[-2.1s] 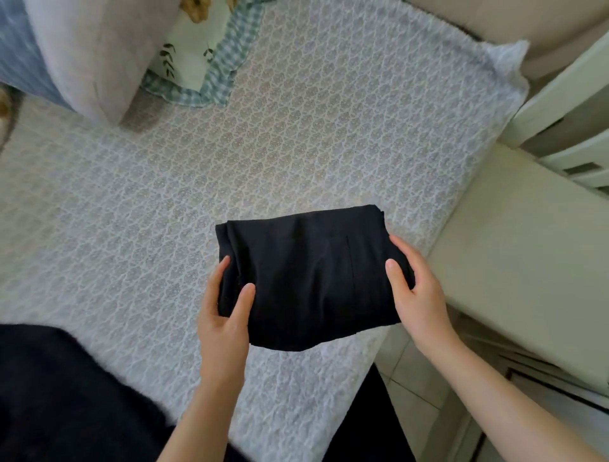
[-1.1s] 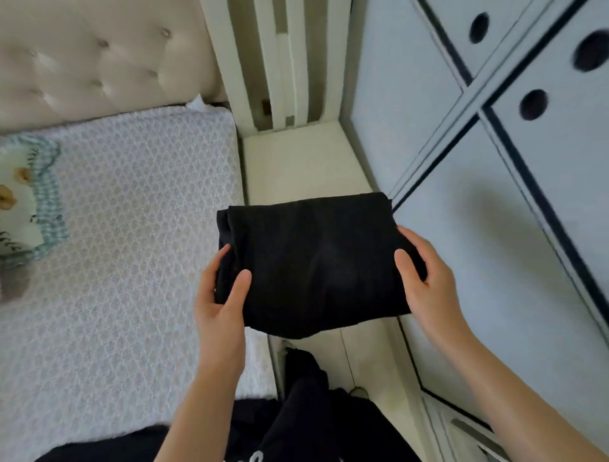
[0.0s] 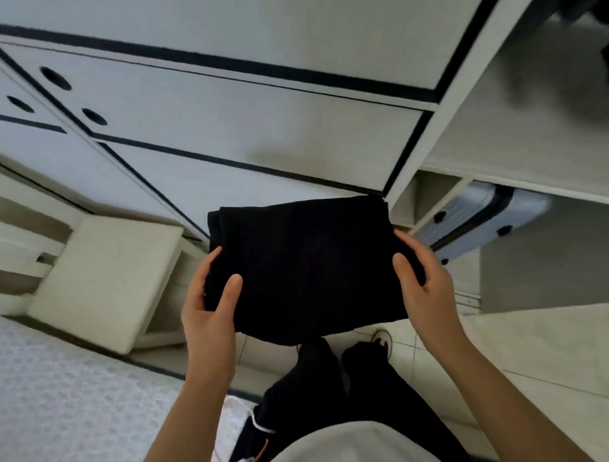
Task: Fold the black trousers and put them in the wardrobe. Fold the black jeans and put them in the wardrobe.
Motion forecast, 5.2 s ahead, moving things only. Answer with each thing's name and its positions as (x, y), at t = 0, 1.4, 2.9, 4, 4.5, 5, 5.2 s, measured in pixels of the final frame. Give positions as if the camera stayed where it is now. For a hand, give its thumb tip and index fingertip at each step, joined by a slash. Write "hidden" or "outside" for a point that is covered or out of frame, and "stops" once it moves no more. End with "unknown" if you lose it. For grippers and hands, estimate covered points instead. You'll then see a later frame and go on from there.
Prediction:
folded black trousers: (309, 270) (569, 206) (579, 178) (584, 149) (584, 149) hidden hidden
left hand: (237, 276)/(224, 247) outside/(598, 144) outside (580, 253)/(578, 228) (440, 399)/(428, 381) outside outside
right hand: (397, 253)/(392, 229) outside outside outside (493, 334)/(472, 321) outside/(352, 454) outside

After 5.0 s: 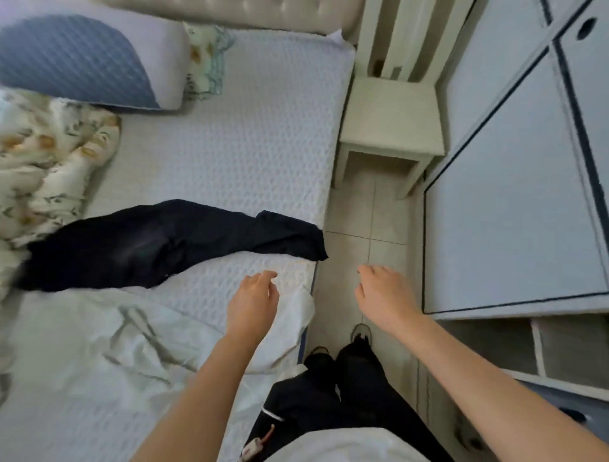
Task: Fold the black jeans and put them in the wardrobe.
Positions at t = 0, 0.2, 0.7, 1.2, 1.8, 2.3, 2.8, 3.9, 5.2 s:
black jeans with white drawstring: (167, 240) (167, 240) (167, 240) (167, 240) (167, 240) (173, 242) (161, 229) (225, 204) (312, 36)
left hand: (269, 282)/(273, 272) (256, 289)/(257, 279) (252, 288)/(246, 277) (176, 269)/(172, 267) (156, 272)/(139, 280) (155, 273)/(155, 277) (155, 244)/(156, 249) (204, 205)/(201, 195) outside
right hand: (359, 279)/(358, 271) (341, 260)/(336, 255) (303, 220)/(298, 216) (227, 196)/(223, 196) (194, 215)/(183, 207) (178, 217)/(180, 202) (179, 226)/(159, 224) (275, 204)/(254, 197) outside

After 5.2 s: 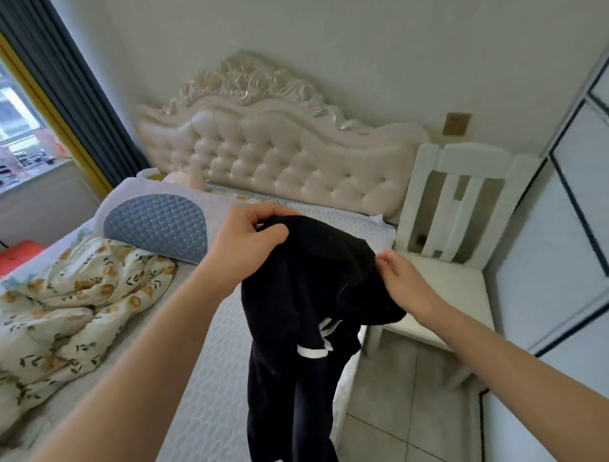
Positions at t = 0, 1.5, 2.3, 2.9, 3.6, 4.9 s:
black jeans with white drawstring: (300, 329) (500, 159) (557, 120) (504, 95) (448, 88) outside
left hand: (279, 233)/(305, 221) outside outside outside outside outside
right hand: (375, 255)/(369, 267) outside/(592, 55) outside outside (594, 77)/outside outside

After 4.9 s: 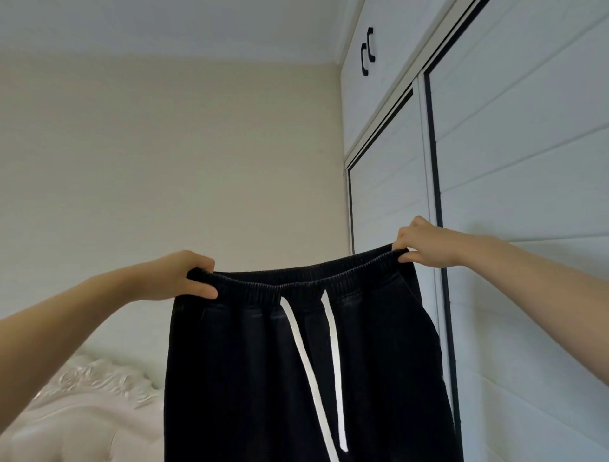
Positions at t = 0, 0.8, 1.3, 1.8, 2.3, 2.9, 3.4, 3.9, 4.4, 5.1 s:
black jeans with white drawstring: (304, 381) (271, 379) (198, 354) outside outside outside outside outside outside outside
left hand: (224, 294)/(195, 285) (171, 259)/(179, 261) (70, 145)/(27, 138) outside outside outside outside outside outside outside
right hand: (399, 259)/(406, 264) (371, 233)/(373, 250) (329, 180)/(328, 187) (228, 316)/(232, 323) outside outside outside outside outside outside

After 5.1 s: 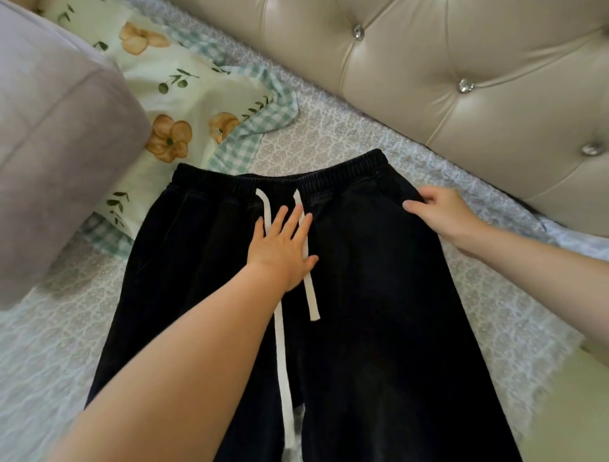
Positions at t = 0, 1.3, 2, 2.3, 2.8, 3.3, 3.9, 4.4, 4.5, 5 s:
black jeans with white drawstring: (309, 343) (249, 395) (185, 421) (194, 409) (200, 401) (193, 398) (195, 461) outside outside outside
left hand: (314, 250)/(307, 209) (315, 408)/(298, 432) (76, 420)/(49, 426) (102, 402)/(99, 395) (100, 368)/(102, 376) (101, 363)/(114, 375) outside outside outside outside
right hand: (403, 205)/(403, 210) (295, 201)/(299, 196) (155, 239)/(168, 236) (155, 209)/(171, 188) (174, 203)/(191, 177) (180, 193)/(202, 162) (259, 330)/(253, 290) (257, 456)/(272, 460) outside outside

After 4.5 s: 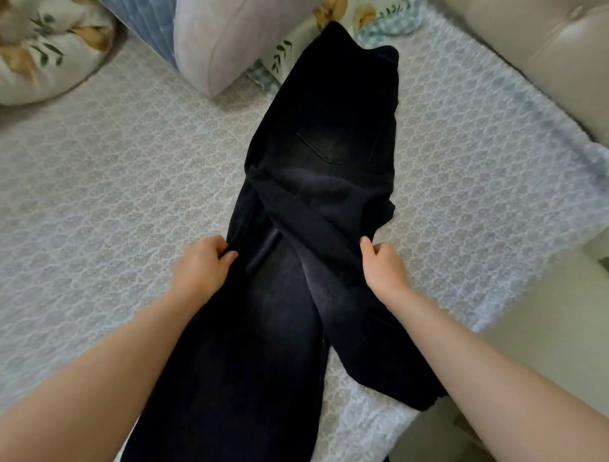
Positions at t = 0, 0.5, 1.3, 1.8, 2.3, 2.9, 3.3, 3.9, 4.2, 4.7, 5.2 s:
black jeans with white drawstring: (297, 262) (295, 258) (306, 274) (300, 297) (268, 342) (263, 370) (256, 386) (235, 404) (213, 443) (193, 460) (195, 457)
left hand: (232, 247)/(226, 255) (217, 246)/(221, 232) (324, 311)/(295, 307) (311, 336)/(301, 339) (231, 424)/(224, 404) outside outside outside outside outside outside
right hand: (365, 236)/(366, 256) (365, 272)/(379, 270) (397, 355)/(399, 339) (358, 437)/(382, 452) outside/(327, 448) outside outside outside outside outside outside

